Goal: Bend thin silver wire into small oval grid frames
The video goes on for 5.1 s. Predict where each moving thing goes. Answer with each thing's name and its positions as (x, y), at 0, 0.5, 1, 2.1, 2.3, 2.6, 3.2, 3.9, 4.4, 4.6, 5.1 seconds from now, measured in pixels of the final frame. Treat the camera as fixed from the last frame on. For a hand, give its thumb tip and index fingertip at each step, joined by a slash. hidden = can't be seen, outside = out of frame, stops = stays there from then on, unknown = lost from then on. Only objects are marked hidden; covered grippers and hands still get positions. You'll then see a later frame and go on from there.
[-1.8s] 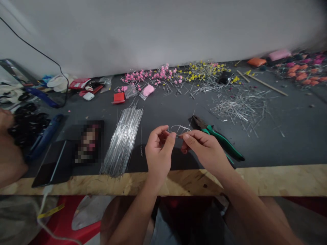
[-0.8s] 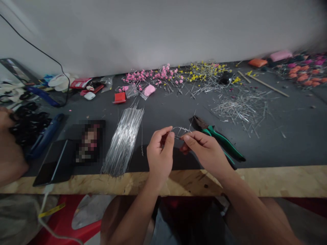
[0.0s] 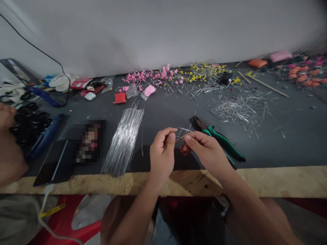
small oval silver wire grid frame: (181, 133) (182, 134) (184, 135) (178, 133) (177, 135) (175, 136) (178, 135) (180, 134) (181, 139) (181, 139) (181, 134)
left hand: (174, 133)/(177, 131) (174, 133)/(178, 133) (176, 137)/(180, 136) (174, 133)/(173, 132) (174, 134)/(172, 134) (172, 136)/(171, 134) (171, 137)/(173, 133) (176, 134)/(173, 132) (176, 139)/(175, 146) (176, 140)/(176, 146) (174, 133)/(175, 138)
right hand: (185, 137)/(183, 146) (185, 136)/(183, 145) (186, 137)/(188, 149) (182, 139)/(179, 143) (182, 141)/(178, 145) (180, 144)/(177, 149) (183, 139)/(181, 146) (182, 137)/(182, 145) (183, 141)/(185, 150) (184, 141)/(184, 149) (185, 137)/(184, 145)

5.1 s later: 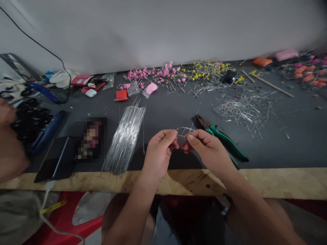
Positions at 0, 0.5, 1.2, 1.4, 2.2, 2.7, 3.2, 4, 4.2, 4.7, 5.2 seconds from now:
small oval silver wire grid frame: (183, 133) (184, 132) (185, 131) (188, 128) (193, 130) (190, 131) (188, 130) (183, 136) (181, 137) (183, 135) (188, 130)
left hand: (177, 131)/(177, 136) (174, 130)/(177, 136) (177, 129)/(176, 127) (182, 130)/(179, 123) (187, 128)/(189, 129) (186, 131)/(186, 134) (184, 130)/(183, 129) (176, 136)/(183, 129) (175, 138)/(182, 130) (176, 138)/(183, 127) (184, 133)/(181, 128)
right hand: (188, 135)/(186, 144) (188, 135)/(187, 144) (190, 134)/(187, 140) (192, 133)/(189, 139) (196, 133)/(194, 142) (193, 135)/(191, 142) (192, 136)/(189, 142) (185, 139)/(181, 141) (184, 139)/(179, 142) (186, 137)/(184, 143) (190, 133)/(189, 142)

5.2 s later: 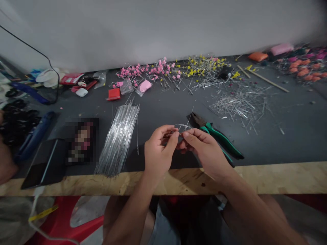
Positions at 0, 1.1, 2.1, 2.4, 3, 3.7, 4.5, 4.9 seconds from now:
left hand: (177, 133)/(175, 128) (172, 131)/(172, 127) (172, 129)/(173, 131) (172, 129)/(173, 133) (172, 129)/(175, 132) (169, 127)/(173, 133) stops

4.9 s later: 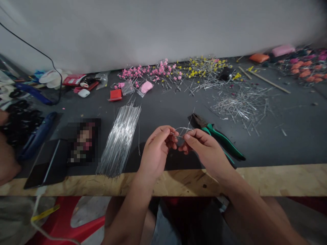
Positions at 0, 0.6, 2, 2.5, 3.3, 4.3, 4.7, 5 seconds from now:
small oval silver wire grid frame: (182, 133) (182, 133) (185, 130) (185, 129) (185, 129) (177, 144) stops
left hand: (170, 130)/(174, 132) (174, 135)/(175, 133) (175, 132)/(177, 131) (176, 131)/(179, 129) (178, 132)/(178, 129) (178, 151)/(178, 130) (175, 152)/(178, 135) (175, 150)/(180, 135)
right hand: (184, 135)/(185, 142) (184, 135)/(184, 143) (192, 129)/(190, 135) (192, 127)/(191, 134) (191, 128)/(191, 135) (180, 144)/(179, 148) stops

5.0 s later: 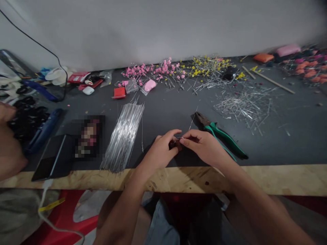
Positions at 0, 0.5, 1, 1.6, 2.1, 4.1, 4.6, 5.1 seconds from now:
small oval silver wire grid frame: (178, 140) (178, 138) (177, 145) (176, 148) (179, 136) hidden (179, 148) (180, 141)
green-handled pliers: (218, 133) (218, 133) (218, 133) (218, 133) (218, 133) (218, 133) (215, 129) (232, 125)
left hand: (178, 148)/(182, 133) (178, 147)/(183, 135) (177, 151)/(185, 136) (174, 151)/(181, 130) (174, 136)/(175, 127) (174, 106)/(179, 100) (178, 137)/(177, 126) (180, 149)/(183, 138)
right hand: (181, 140)/(180, 144) (181, 139)/(180, 143) (180, 147)/(179, 150) (180, 148)/(180, 150) (181, 135)/(183, 140) unknown

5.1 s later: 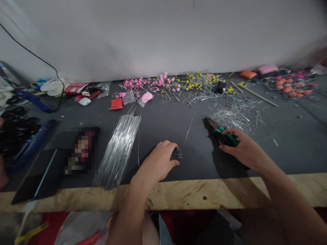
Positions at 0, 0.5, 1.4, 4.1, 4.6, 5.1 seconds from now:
small oval silver wire grid frame: (177, 154) (167, 147) (166, 137) (181, 142) (180, 142) (178, 140)
short straight silver wire: (188, 132) (190, 128) (172, 170) (183, 140) (182, 139) (180, 137)
left hand: (178, 162)/(180, 150) (167, 151)/(172, 138) (169, 139)/(167, 127) (188, 146)/(182, 137) (186, 145)/(181, 137) (185, 142)/(180, 136)
right hand: (221, 144)/(221, 135) (187, 159)/(183, 141) (196, 204)/(177, 197) unknown

